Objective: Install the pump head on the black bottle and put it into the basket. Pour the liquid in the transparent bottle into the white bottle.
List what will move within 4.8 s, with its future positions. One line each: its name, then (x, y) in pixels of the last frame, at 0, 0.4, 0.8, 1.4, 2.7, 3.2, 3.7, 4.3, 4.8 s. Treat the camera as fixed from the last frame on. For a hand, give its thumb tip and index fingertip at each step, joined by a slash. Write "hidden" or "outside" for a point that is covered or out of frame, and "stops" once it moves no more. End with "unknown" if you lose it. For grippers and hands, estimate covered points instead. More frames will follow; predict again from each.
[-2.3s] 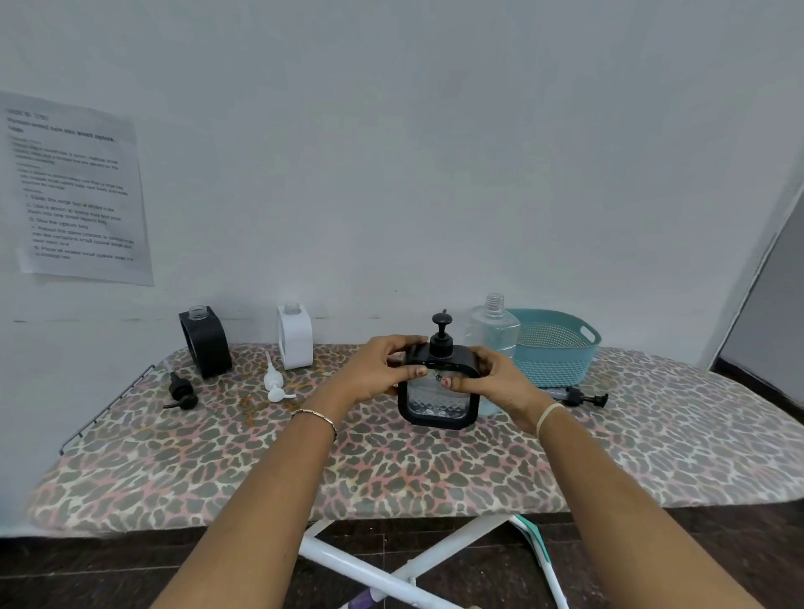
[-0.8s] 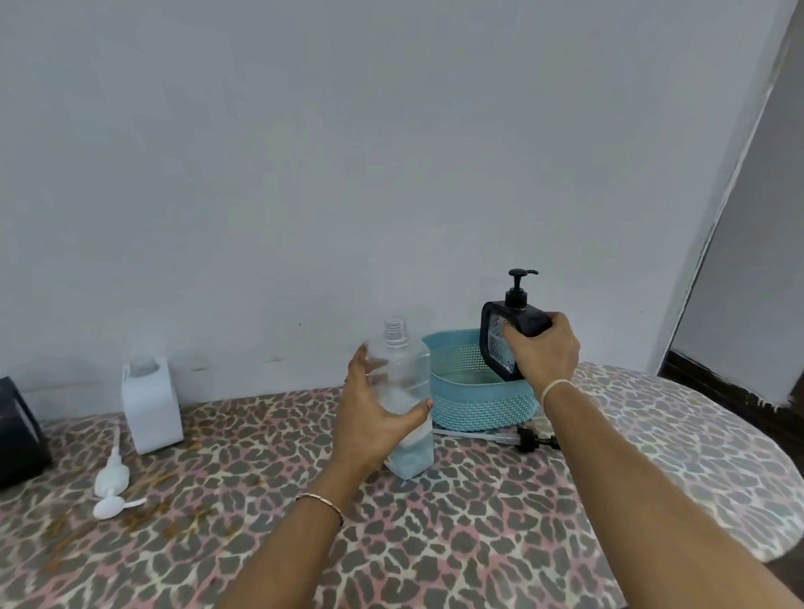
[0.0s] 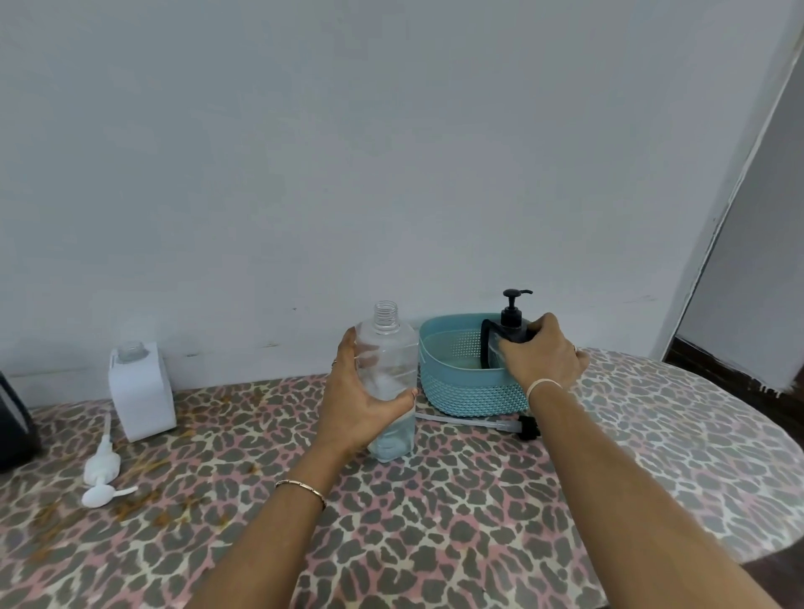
white square bottle: (142, 390) (142, 390) (142, 390) (142, 390) (142, 374) (204, 399) (253, 446) (254, 451) (265, 442)
left hand: (417, 393)/(372, 325) (417, 394)/(370, 327) (417, 395)/(369, 328) (404, 411)/(344, 350) (178, 371)/(123, 376) (180, 390)/(167, 371) (222, 441)/(225, 396) (248, 423)/(236, 390) (259, 420)/(245, 388)
right hand: (499, 332)/(530, 333) (502, 333)/(533, 340) (504, 336)/(533, 339) (469, 355)/(497, 343) (187, 420)/(204, 368) (194, 430)/(256, 361) (254, 453)/(299, 401) (335, 416)/(393, 371) (348, 381)/(423, 330)

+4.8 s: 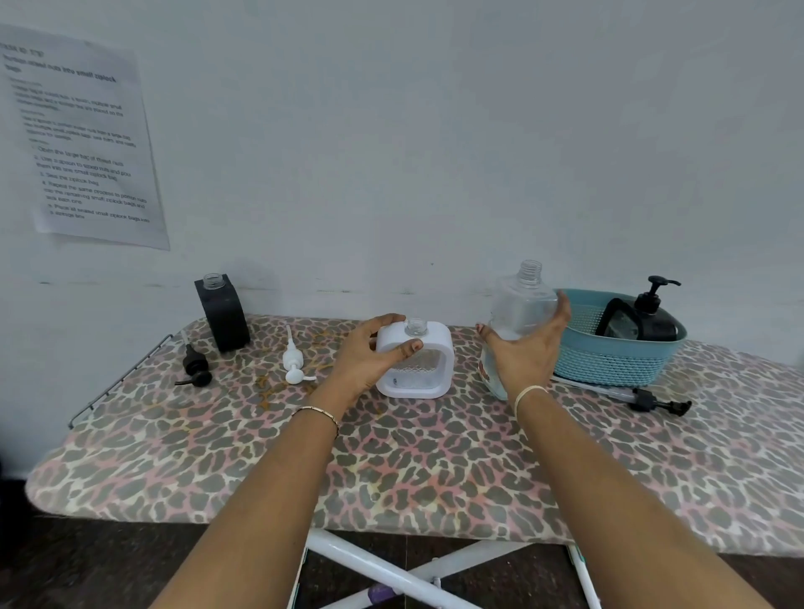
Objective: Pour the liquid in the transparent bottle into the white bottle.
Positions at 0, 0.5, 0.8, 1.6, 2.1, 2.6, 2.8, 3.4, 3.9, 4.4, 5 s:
large transparent bottle: (520, 326) (500, 318) (504, 324) (506, 325) (506, 322) (504, 320) (503, 318) stops
right hand: (484, 326)/(558, 293) (485, 332)/(503, 280) (501, 344)/(490, 282) (510, 341)/(476, 286) (509, 340)/(475, 288) stops

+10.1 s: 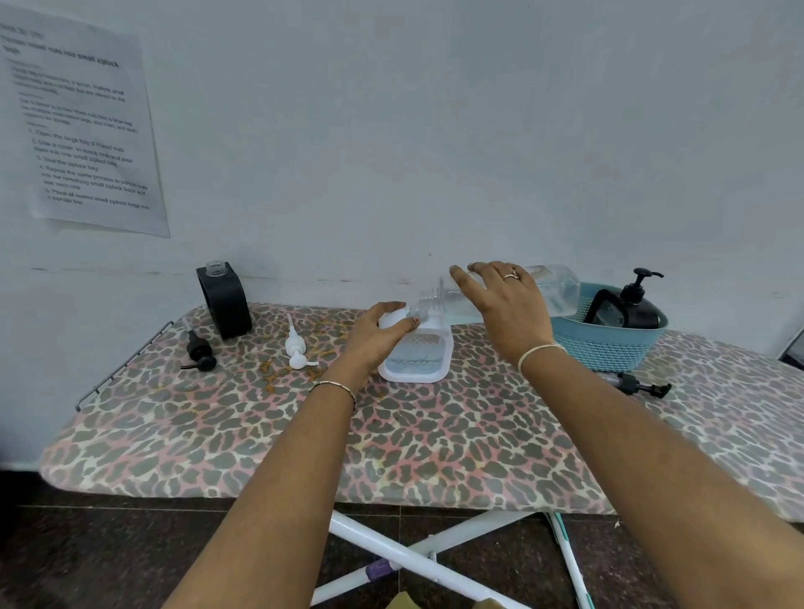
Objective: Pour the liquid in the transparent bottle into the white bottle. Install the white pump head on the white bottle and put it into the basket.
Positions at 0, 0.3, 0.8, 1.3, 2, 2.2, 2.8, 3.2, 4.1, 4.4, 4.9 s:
large transparent bottle: (500, 296) (500, 296) (501, 296) (501, 296) (500, 300) (499, 303) (499, 321) (509, 323) stops
white pump head: (295, 347) (295, 347) (295, 347) (295, 347) (295, 347) (295, 347) (295, 347) (295, 347) (295, 347) (295, 347) (307, 359)
left hand: (418, 316)/(405, 303) (419, 315)/(405, 303) (419, 315)/(406, 301) (417, 315)/(404, 302) (421, 315)/(406, 302) (421, 315)/(407, 303) (424, 316)/(409, 303) (417, 316)/(405, 301) (344, 320)/(343, 309) (282, 355)/(301, 322) (296, 362)/(308, 340)
right hand: (508, 322)/(465, 274) (509, 321)/(466, 275) (508, 320)/(465, 274) (507, 321)/(464, 272) (505, 320)/(465, 274) (507, 322)/(469, 273) (479, 316)/(515, 288) (483, 317)/(534, 300) (422, 365)/(493, 336) (393, 365)/(477, 341) (389, 370)/(462, 337)

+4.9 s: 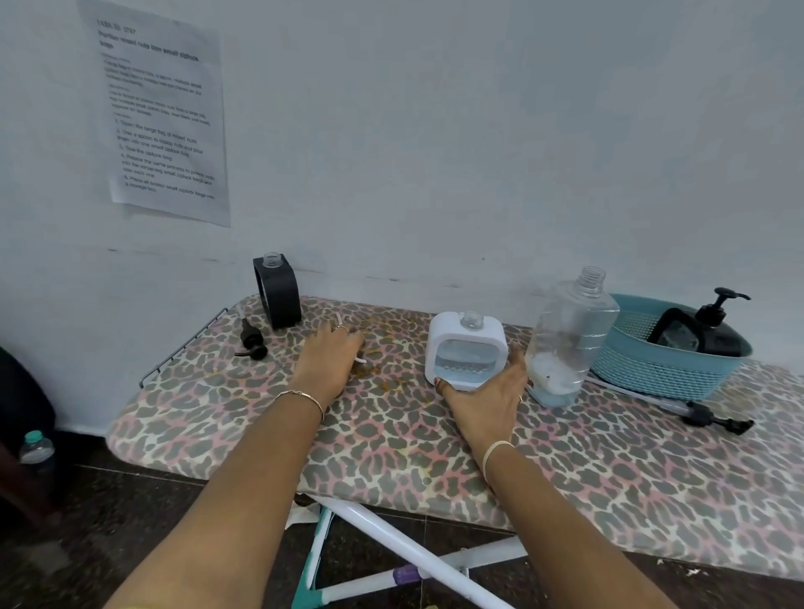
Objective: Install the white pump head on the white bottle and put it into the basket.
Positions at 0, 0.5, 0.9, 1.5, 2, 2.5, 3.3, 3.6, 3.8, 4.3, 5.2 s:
white pump head: (356, 357) (401, 310) (442, 231) (476, 277) (478, 302) stops
left hand: (343, 359)/(356, 337) (395, 321)/(398, 295) (439, 223)/(445, 225) (482, 277)/(476, 275) (482, 312)/(474, 299) (480, 330)/(469, 313) (477, 331)/(464, 307) (479, 333)/(459, 309) (481, 332)/(464, 310) (475, 332)/(461, 307) (468, 334)/(457, 305)
right hand: (438, 376)/(517, 348) (437, 376)/(510, 345) (442, 378)/(509, 349) (444, 377)/(506, 354) (444, 376)/(503, 352) (481, 331)/(513, 310) (472, 311)/(474, 300) (476, 309)/(484, 292) (468, 312)/(479, 302) (464, 312)/(474, 298) (463, 312)/(479, 304)

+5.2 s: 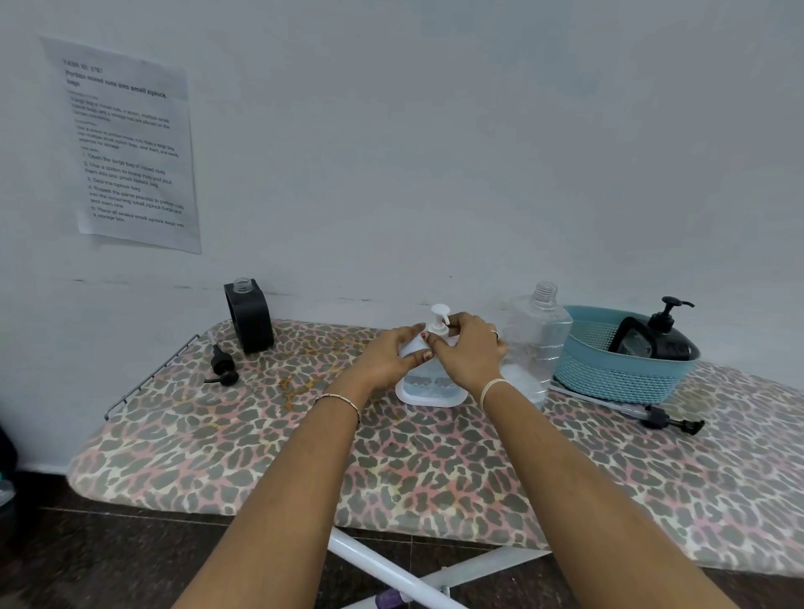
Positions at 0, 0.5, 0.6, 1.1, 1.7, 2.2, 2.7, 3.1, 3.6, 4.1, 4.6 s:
white square bottle: (431, 370) (432, 370) (432, 370) (428, 371) (431, 370) (444, 390) (573, 407) (652, 354) (626, 306) (626, 332) (628, 342)
white pump head: (438, 320) (438, 319) (438, 319) (439, 319) (443, 319) (454, 335) (577, 338) (661, 294) (626, 260) (631, 300) (628, 302)
left hand: (433, 351)/(424, 323) (435, 351)/(427, 326) (435, 351)/(431, 329) (434, 350)/(429, 329) (433, 378)/(417, 334) (450, 389)/(418, 362) (598, 411)/(539, 379) (699, 361)/(621, 336) (671, 310)/(602, 298) (667, 348)/(603, 325) (656, 331)/(609, 328)
right hand: (428, 329)/(444, 321) (433, 329)/(438, 321) (433, 328)/(440, 322) (434, 327)/(445, 319) (440, 330)/(448, 320) (473, 348)/(476, 331) (622, 376)/(612, 373) (705, 350)/(682, 344) (671, 345)/(688, 330) (666, 352)/(684, 335) (667, 354)/(679, 337)

